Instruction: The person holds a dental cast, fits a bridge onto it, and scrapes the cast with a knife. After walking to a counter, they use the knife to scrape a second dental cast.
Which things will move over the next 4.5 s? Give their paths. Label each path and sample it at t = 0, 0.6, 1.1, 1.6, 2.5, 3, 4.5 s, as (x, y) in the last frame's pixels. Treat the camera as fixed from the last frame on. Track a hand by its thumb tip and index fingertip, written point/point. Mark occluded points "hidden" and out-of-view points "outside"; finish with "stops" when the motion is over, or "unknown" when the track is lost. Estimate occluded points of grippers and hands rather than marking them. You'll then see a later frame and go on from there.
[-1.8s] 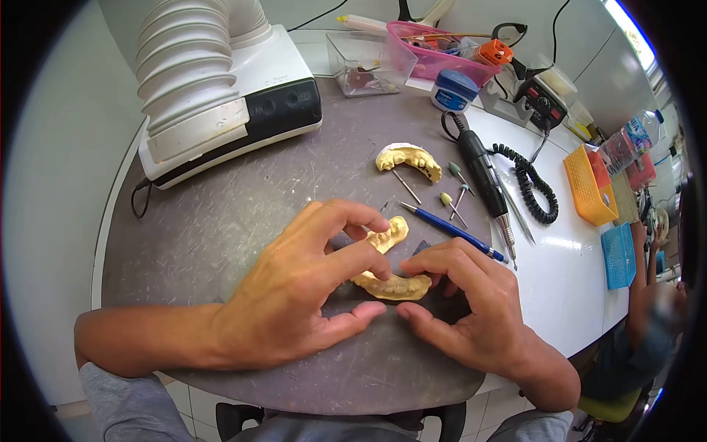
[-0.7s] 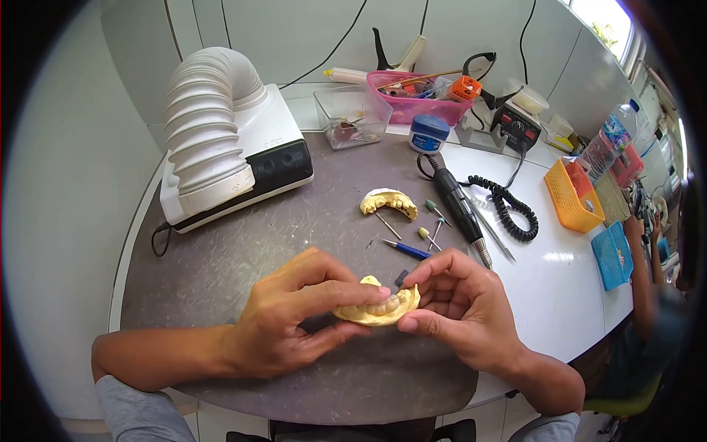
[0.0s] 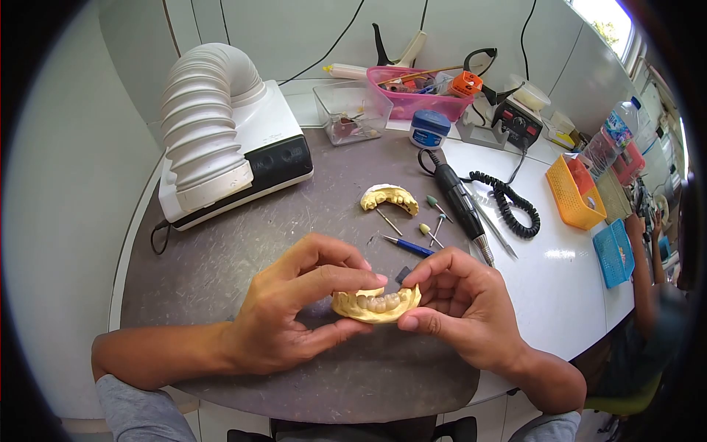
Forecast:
yellow full-arch dental cast: (376, 308) (375, 308) (374, 310) (373, 309) (373, 325) stops
tooth-colored dental bridge: (380, 302) (388, 302) (386, 302) (387, 302) (392, 324) stops
left hand: (364, 326)/(382, 284) (360, 333)/(359, 287) (365, 340)/(359, 295) (362, 328)/(357, 284) (368, 349)/(380, 307) (369, 352)/(379, 306) (368, 348)/(375, 311)
right hand: (403, 320)/(408, 284) (397, 330)/(405, 282) (399, 327)/(404, 281) (399, 327)/(395, 292) (393, 333)/(385, 318) (393, 333)/(384, 320) (395, 332)/(390, 318)

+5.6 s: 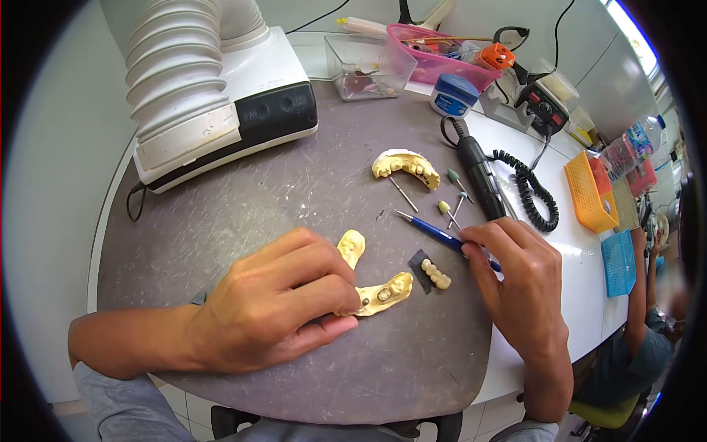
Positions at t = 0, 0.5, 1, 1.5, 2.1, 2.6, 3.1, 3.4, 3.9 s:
yellow full-arch dental cast: (368, 290) (356, 295) (349, 295) (368, 354) (369, 359) (369, 358) (369, 359) (371, 357) (390, 362)
metal scalpel knife: (507, 202) (507, 202) (584, 286) outside (406, 440) (405, 436) (407, 437) (413, 438) outside
left hand: (340, 323)/(345, 307) (337, 319)/(379, 253) (336, 320)/(371, 284) (348, 383)/(391, 357) (347, 399)/(390, 365) (348, 400)/(392, 366) (348, 397)/(390, 369) (347, 398)/(392, 371) (362, 408)/(403, 361)
right hand: (479, 245)/(478, 236) (533, 208)/(531, 194) (580, 276)/(591, 273) (376, 426)/(383, 416) (380, 412)/(394, 411) (378, 415)/(400, 412) (380, 413)/(396, 409) (387, 424)/(410, 418) (412, 439)/(447, 428)

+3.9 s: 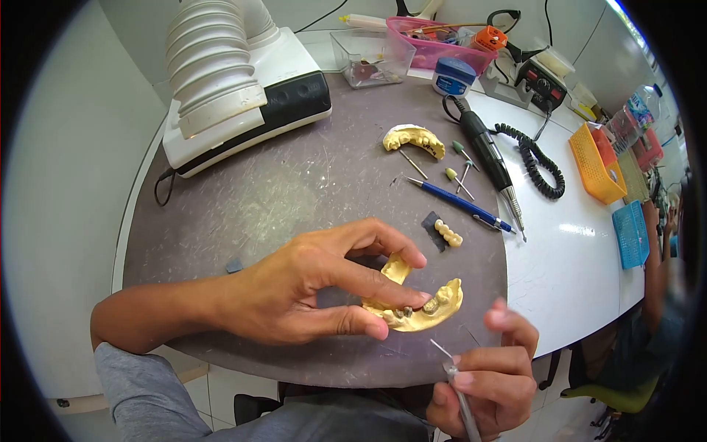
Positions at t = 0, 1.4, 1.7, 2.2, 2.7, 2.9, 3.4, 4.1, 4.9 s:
yellow full-arch dental cast: (407, 304) (387, 305) (388, 305) (389, 304) (394, 308) (406, 313) (409, 322) (401, 299) (398, 270)
metal scalpel knife: (463, 400) (419, 385) (421, 383) (424, 383) (473, 385) (484, 357) (481, 369) (467, 377) (457, 397)
left hand: (381, 352)/(419, 305) (366, 344)/(409, 316) (366, 344)/(408, 316) (366, 346)/(409, 318) (377, 346)/(411, 303) (382, 344)/(391, 314) (380, 341)/(377, 322) (388, 295)/(405, 250) (378, 269)/(398, 217)
right hand: (432, 384)/(466, 370) (395, 361)/(412, 362) (395, 361)/(417, 362) (399, 360)/(417, 361) (432, 372)/(452, 353) (430, 353)/(472, 300) (426, 348)/(480, 307) (412, 342)/(449, 312) (453, 355)/(485, 342)

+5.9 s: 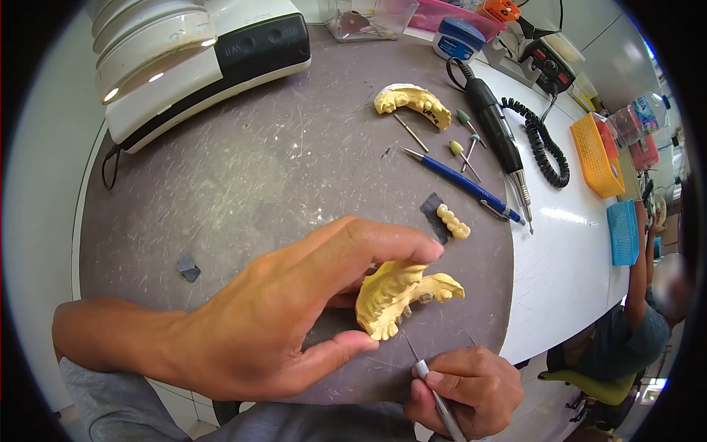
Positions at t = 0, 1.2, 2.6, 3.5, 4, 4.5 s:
left hand: (367, 344)/(416, 245) (355, 339)/(399, 269) (357, 333)/(409, 226) stops
right hand: (411, 376)/(441, 381) (411, 367)/(435, 372) (415, 364)/(438, 368) (406, 368)/(430, 362) stops

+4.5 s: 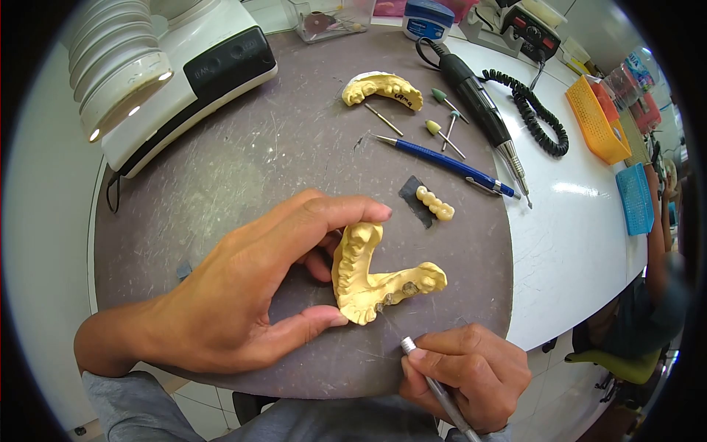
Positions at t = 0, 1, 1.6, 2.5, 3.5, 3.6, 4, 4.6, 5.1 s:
yellow full-arch dental cast: (372, 283) (380, 294) (370, 278) (244, 136) (261, 139) (266, 142) (271, 146) (276, 147) (275, 149)
yellow dental cast with white base: (382, 86) (382, 86) (382, 86) (393, 180) (350, 237) (349, 240) (347, 253) stops
metal scalpel knife: (435, 388) (498, 359) (466, 358) (495, 104) (457, 246) (458, 248) (449, 250) (449, 254) (448, 257)
left hand: (336, 323)/(379, 212) (342, 299)/(383, 225) (345, 315)/(387, 212) (193, 123)/(250, 95) (202, 113)/(261, 102) (204, 115)/(264, 104) (212, 116)/(269, 107) (215, 118)/(273, 109) (219, 122)/(274, 109)
right hand: (401, 358)/(420, 357) (404, 336)/(457, 312) (396, 342)/(418, 330) (431, 115)/(404, 90) (376, 274)/(392, 237) (377, 272)/(396, 237) (379, 279)/(388, 251) (377, 285)/(387, 258) (374, 287)/(387, 261)

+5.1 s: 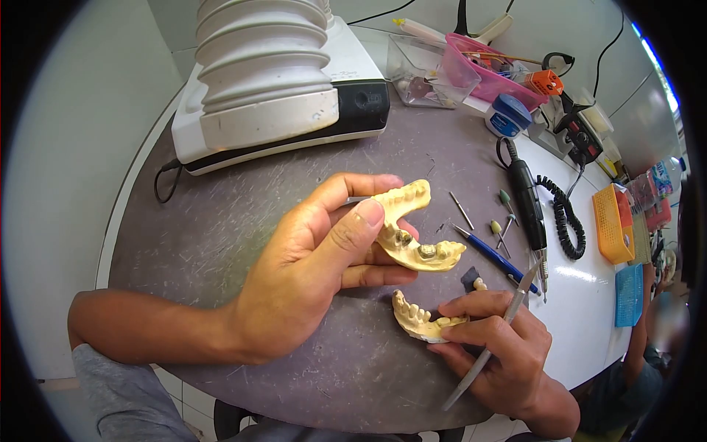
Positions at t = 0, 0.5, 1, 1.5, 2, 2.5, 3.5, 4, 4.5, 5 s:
yellow full-arch dental cast: (404, 232) (405, 235) (408, 235) (407, 235) (406, 234) (405, 234) (411, 397) (407, 402) stops
yellow dental cast with white base: (420, 322) (432, 311) (432, 311) (433, 311) (431, 309) (432, 308) (451, 322) stops
metal scalpel knife: (495, 337) (497, 331) (498, 327) (498, 328) (497, 330) (494, 330) outside outside outside outside
right hand: (433, 349)/(454, 334) (432, 346)/(460, 331) (433, 343)/(461, 328) (433, 343)/(461, 328) (433, 341)/(460, 329) (434, 339)/(461, 322) outside/(464, 441) outside outside outside

